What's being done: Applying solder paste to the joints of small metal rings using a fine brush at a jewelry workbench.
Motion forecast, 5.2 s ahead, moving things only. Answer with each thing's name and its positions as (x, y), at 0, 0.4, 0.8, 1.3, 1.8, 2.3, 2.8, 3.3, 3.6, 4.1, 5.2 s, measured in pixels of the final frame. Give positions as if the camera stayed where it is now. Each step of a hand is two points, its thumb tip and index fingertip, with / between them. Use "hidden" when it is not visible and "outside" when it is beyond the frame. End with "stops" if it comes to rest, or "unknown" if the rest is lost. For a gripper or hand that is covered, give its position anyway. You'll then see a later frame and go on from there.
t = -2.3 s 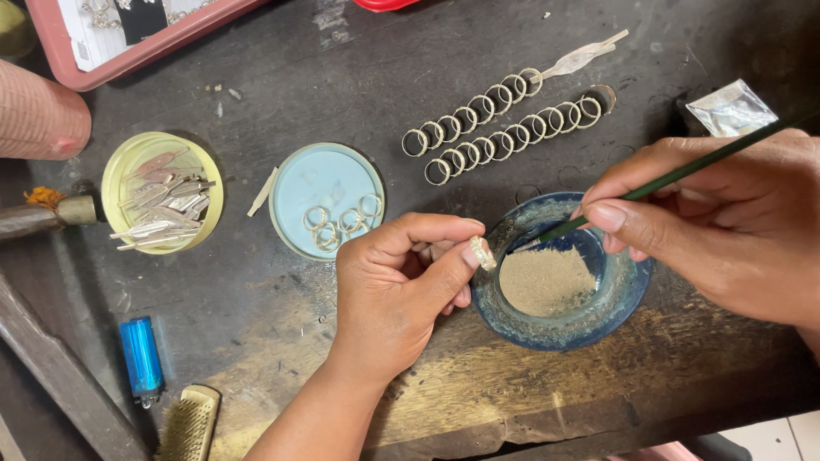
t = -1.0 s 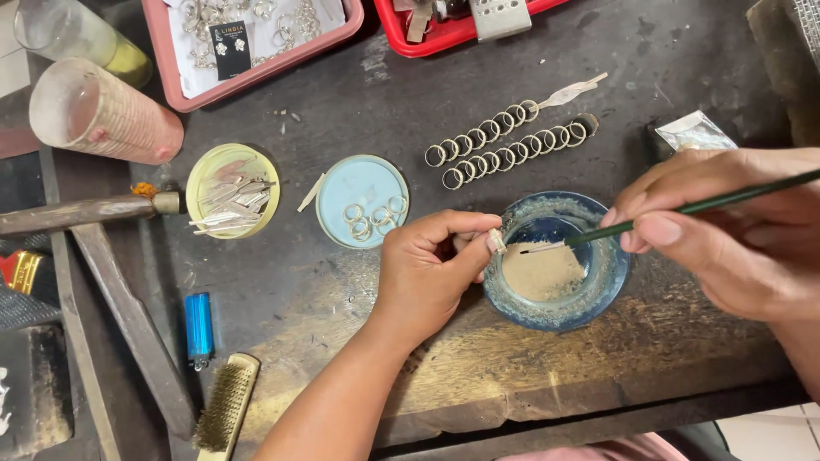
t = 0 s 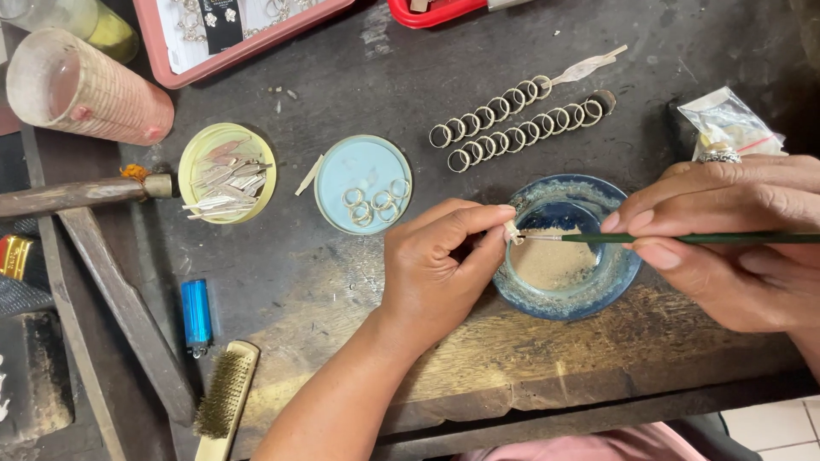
fine green-handled paintbrush: (698, 238) (691, 244) (691, 249) (690, 256) (688, 262) (684, 263) (684, 203) (719, 237) (730, 233) (741, 229) (641, 164)
right hand: (642, 240)/(633, 223) (642, 247)/(632, 226) (643, 250)/(633, 232) (645, 252)/(640, 234) (638, 261)/(634, 238) (644, 261)/(638, 241) (618, 233)/(619, 237) (639, 259)/(642, 271) (648, 301)/(636, 294) (754, 218)/(730, 223) (601, 178)/(591, 178)

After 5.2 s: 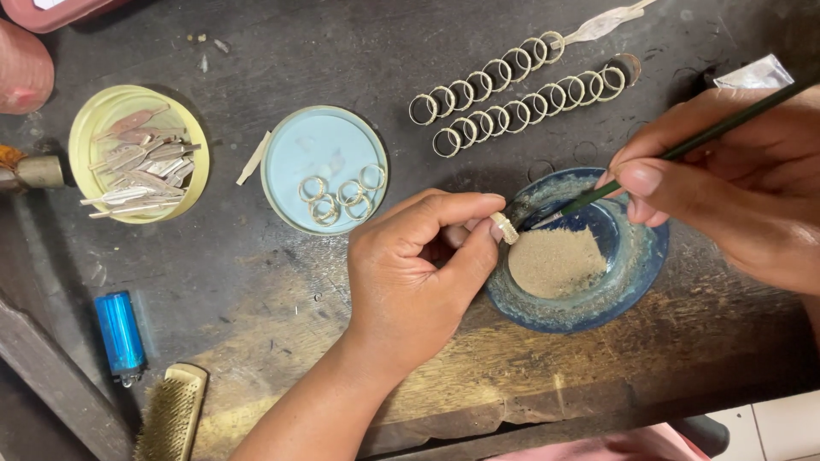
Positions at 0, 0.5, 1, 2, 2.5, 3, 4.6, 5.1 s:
small silver ring: (505, 228) (506, 230) (510, 233) (509, 233) (509, 235) (509, 234) (507, 237) (522, 245)
fine green-handled paintbrush: (685, 147) (677, 148) (773, 159) (772, 251) (768, 271) (768, 271) outside (784, 100)
left hand: (492, 223)/(503, 205) (493, 225)/(504, 208) (499, 229)/(509, 215) (502, 227)/(512, 215) (502, 228)/(512, 214) (502, 228)/(511, 214) (499, 229)/(510, 218) (513, 238)/(522, 223)
right hand: (632, 164)/(614, 162) (627, 162)/(612, 162) (712, 171)/(694, 205) (706, 252)/(688, 223) (691, 265)/(684, 241) (694, 265)/(689, 240) (807, 226)/(729, 227) (673, 150)/(673, 160)

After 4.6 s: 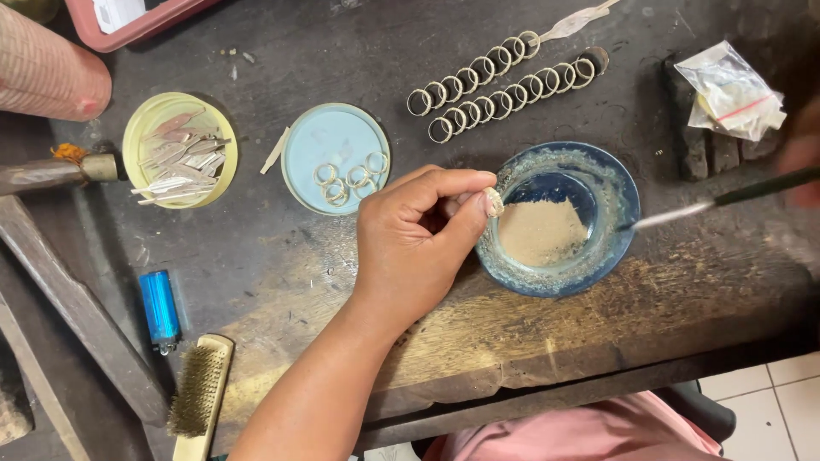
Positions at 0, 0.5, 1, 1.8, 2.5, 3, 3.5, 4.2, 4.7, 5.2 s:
small silver ring: (493, 201) (506, 207) (511, 207) (510, 208) (508, 207) (507, 207) (506, 208) (508, 207) (507, 211) (507, 216)
fine green-handled paintbrush: (782, 183) (712, 70) (691, 85) (693, 94) (717, 183) (708, 188) (703, 199) (705, 200) (714, 125) (682, 97)
left hand: (487, 195)/(495, 183) (499, 202)/(506, 188) (506, 204)/(506, 187) (502, 204)/(506, 190) (500, 202)/(505, 192) (499, 204)/(503, 193) (498, 203)/(502, 192) (498, 203)/(502, 193) (501, 205)/(505, 192) (501, 209)/(510, 195)
right hand: (762, 185)/(698, 194) (628, 118)/(629, 127) (621, 119)/(624, 129) (636, 122)/(628, 129) (647, 192)/(634, 170) (643, 201)/(627, 175) (641, 208)/(629, 183) (642, 211)/(633, 182) (645, 153)/(627, 152) (606, 126)/(613, 138)

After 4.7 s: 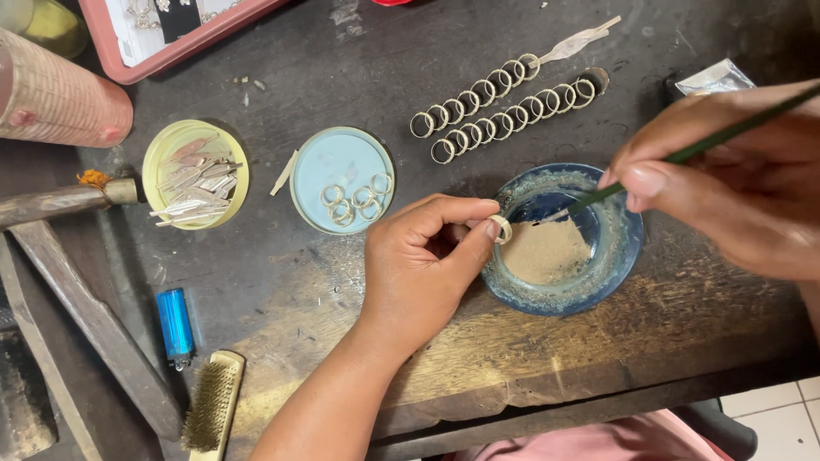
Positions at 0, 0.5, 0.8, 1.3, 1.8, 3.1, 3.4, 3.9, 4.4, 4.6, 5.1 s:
fine green-handled paintbrush: (698, 147) (669, 117) (670, 119) (682, 134) (705, 159) (693, 215) stops
right hand: (631, 174)/(615, 172) (596, 146)/(604, 157) (597, 151)/(604, 152) (623, 154)/(611, 160) (648, 171)/(637, 171) (625, 222)/(616, 202) (626, 222)/(617, 203) (625, 228)/(614, 213) (628, 228)/(618, 209) (630, 227)/(619, 204) (632, 228)/(622, 201)

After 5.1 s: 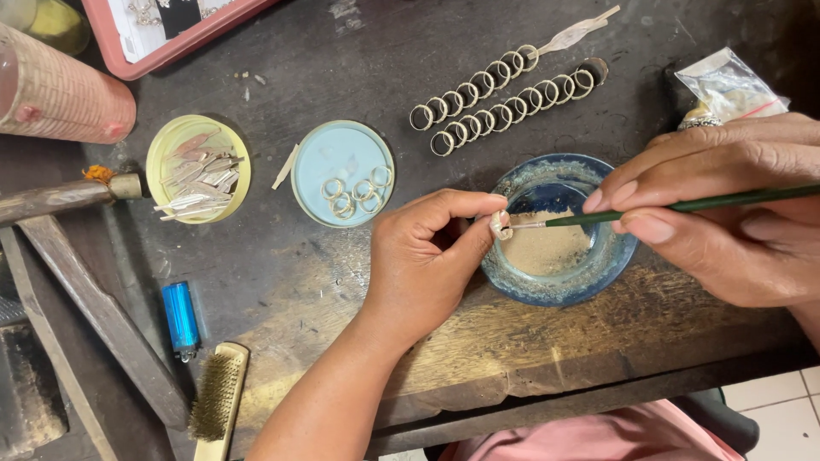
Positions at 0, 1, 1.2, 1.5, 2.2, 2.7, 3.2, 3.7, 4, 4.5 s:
small silver ring: (501, 225) (501, 228) (502, 229) (511, 229) (505, 206) (502, 207) (507, 208) (511, 208) (511, 210) (512, 220)
fine green-handled paintbrush: (688, 206) (700, 202) (701, 199) (702, 198) (706, 196) (682, 196) (664, 192) stops
left hand: (500, 217)/(504, 207) (495, 221)/(505, 214) (500, 221)/(504, 216) (500, 223)/(504, 221) (507, 220)/(500, 222) (506, 218)/(497, 226) (506, 221)/(499, 222) (502, 222)/(504, 219) (499, 225)/(503, 222) (509, 235)/(509, 235)
right hand: (626, 215)/(616, 189) (657, 216)/(634, 191) (657, 212)/(633, 191) (662, 209)/(639, 189) (665, 203)/(641, 185) (646, 210)/(608, 166) (626, 191)/(601, 160) (625, 191)/(601, 162) (619, 191)/(600, 169) (620, 194)/(599, 168)

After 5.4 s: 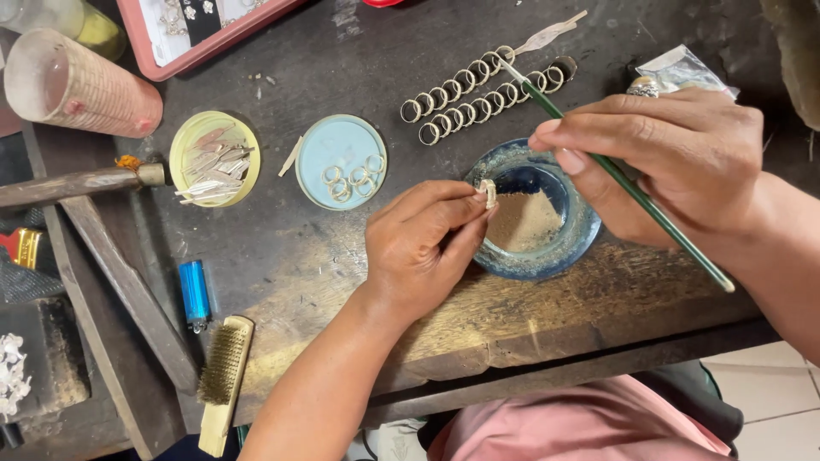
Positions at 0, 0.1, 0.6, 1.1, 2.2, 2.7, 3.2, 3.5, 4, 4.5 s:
small silver ring: (488, 193) (488, 190) (485, 173) (470, 191) (486, 201) (489, 208) (491, 206) (487, 210) (465, 195) (443, 186)
fine green-handled paintbrush: (606, 164) (611, 166) (616, 149) (608, 100) hidden hidden outside (707, 170) (603, 103) (592, 115)
left hand: (488, 206)/(485, 206) (486, 205)/(484, 204) (481, 187)/(480, 184) (462, 199)/(460, 197) (478, 208)/(478, 204) (480, 213)/(480, 206) (484, 219)/(484, 217) (483, 221)/(484, 220) (460, 209)/(458, 202) (439, 198)/(435, 191)
right hand: (562, 136)/(548, 135) (562, 138)/(546, 137) (574, 128)/(560, 126) (620, 72)/(598, 84) unknown

